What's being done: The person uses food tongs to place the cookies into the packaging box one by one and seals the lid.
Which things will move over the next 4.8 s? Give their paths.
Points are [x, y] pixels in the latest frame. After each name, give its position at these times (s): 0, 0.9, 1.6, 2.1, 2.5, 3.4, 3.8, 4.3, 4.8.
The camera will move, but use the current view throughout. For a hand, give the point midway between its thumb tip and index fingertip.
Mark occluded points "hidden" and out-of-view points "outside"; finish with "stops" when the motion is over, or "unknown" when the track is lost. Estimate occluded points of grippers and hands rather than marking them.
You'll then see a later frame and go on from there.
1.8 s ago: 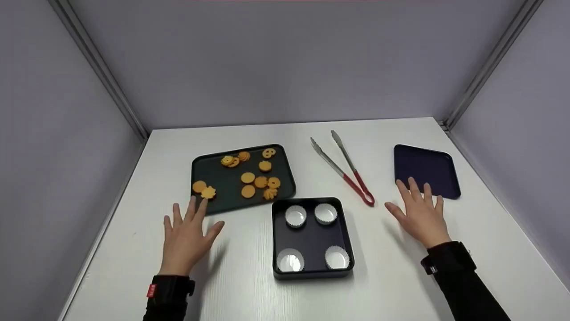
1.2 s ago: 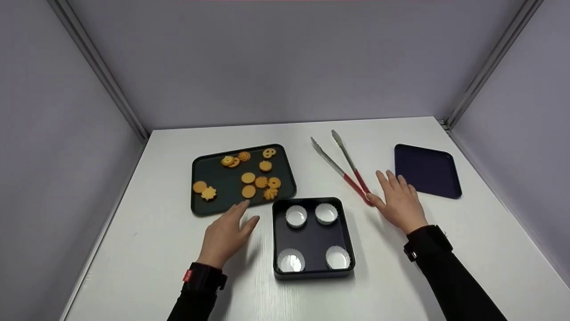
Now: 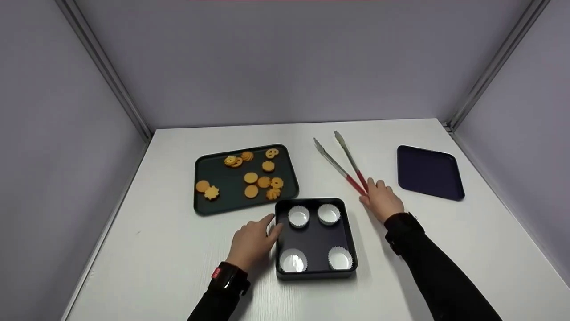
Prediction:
metal tongs with red handles: [349, 169] [352, 168] [346, 165] [323, 172] [311, 177] [306, 179] [307, 180] [314, 178] [329, 181]
round scalloped cookie: [268, 166] [268, 166] [268, 166] [268, 166] [268, 166] [268, 166] [268, 167] [272, 163] [282, 162]
right hand: [364, 190] [367, 188] [362, 184] [343, 187] [330, 190] [322, 191] [323, 191] [331, 191] [350, 194]

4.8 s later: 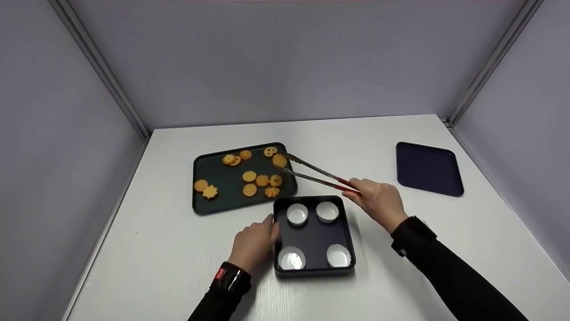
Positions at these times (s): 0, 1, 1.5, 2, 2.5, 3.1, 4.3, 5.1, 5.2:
metal tongs with red handles: [326, 178] [377, 201] [384, 209] [384, 210] [384, 209] [381, 201] [328, 180] [320, 183] [319, 183]
round scalloped cookie: [280, 160] [319, 191] [325, 204] [327, 207] [327, 207] [323, 216] stops
right hand: [348, 192] [410, 213] [417, 219] [418, 219] [417, 218] [410, 208] [349, 188] [340, 189] [339, 189]

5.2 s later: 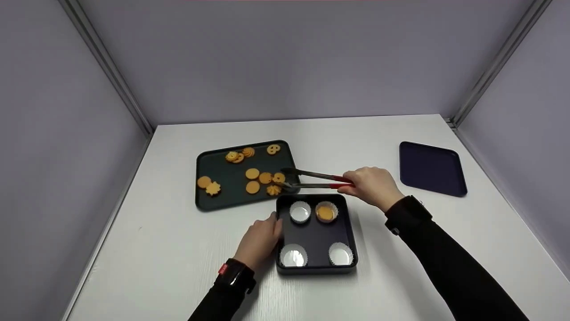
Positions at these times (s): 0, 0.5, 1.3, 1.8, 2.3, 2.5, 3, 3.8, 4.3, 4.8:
metal tongs with red handles: [322, 181] [321, 180] [326, 181] [350, 195] [352, 211] [351, 213] [348, 213] [351, 211] [354, 206] [332, 186]
ring-shaped swirl cookie: [279, 178] [280, 177] [285, 173] [298, 182] [299, 200] [299, 204] [299, 205] [298, 214] stops
right hand: [342, 187] [340, 187] [350, 191] [377, 208] [379, 221] [376, 223] [372, 224] [376, 223] [379, 216] [353, 197]

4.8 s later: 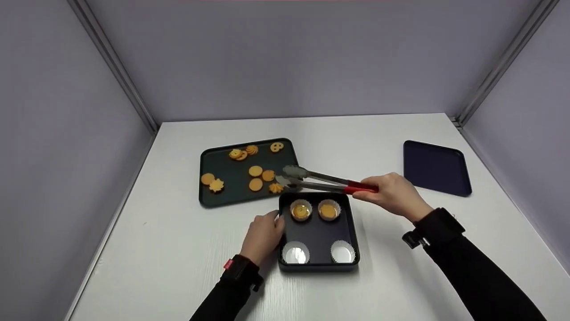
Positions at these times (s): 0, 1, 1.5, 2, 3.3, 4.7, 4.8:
metal tongs with red handles: [335, 184] [317, 179] [320, 178] [322, 179] [350, 178] [397, 207] [397, 211]
ridged flower-shaped cookie: [276, 188] [279, 184] [283, 182] [284, 181] [299, 169] [330, 200] [331, 205]
right hand: [356, 195] [339, 186] [343, 185] [346, 186] [379, 190] [434, 219] [435, 221]

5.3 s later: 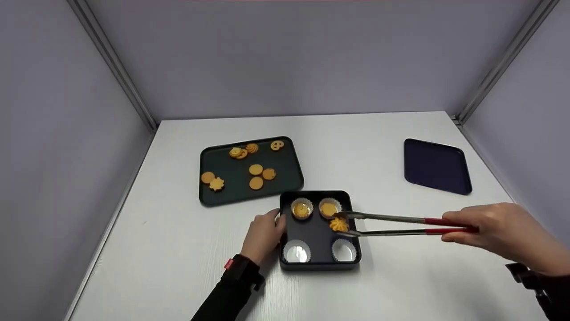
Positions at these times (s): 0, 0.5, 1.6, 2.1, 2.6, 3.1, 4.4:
metal tongs with red handles: [406, 226] [409, 233] [407, 241] [402, 240] [401, 242] [400, 240] [393, 201]
ridged flower-shaped cookie: [339, 225] [341, 236] [343, 247] [343, 249] stops
right hand: [446, 236] [450, 244] [452, 250] [449, 249] [446, 251] [446, 251] [431, 213]

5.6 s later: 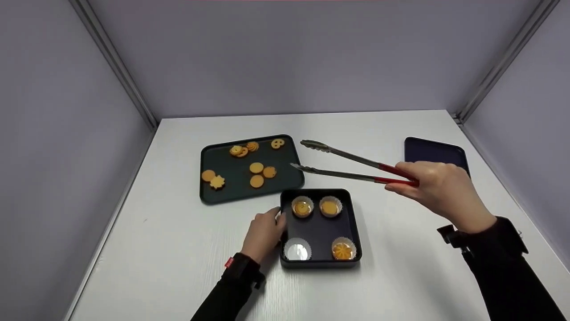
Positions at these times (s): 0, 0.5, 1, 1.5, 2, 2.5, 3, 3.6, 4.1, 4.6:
metal tongs with red handles: [362, 169] [349, 162] [337, 155] [326, 152] [319, 150] [315, 155] [310, 154] [307, 152] [308, 151] [312, 152]
right hand: [393, 184] [376, 175] [359, 168] [344, 164] [335, 163] [330, 167] [322, 165] [318, 163] [323, 163] [329, 164]

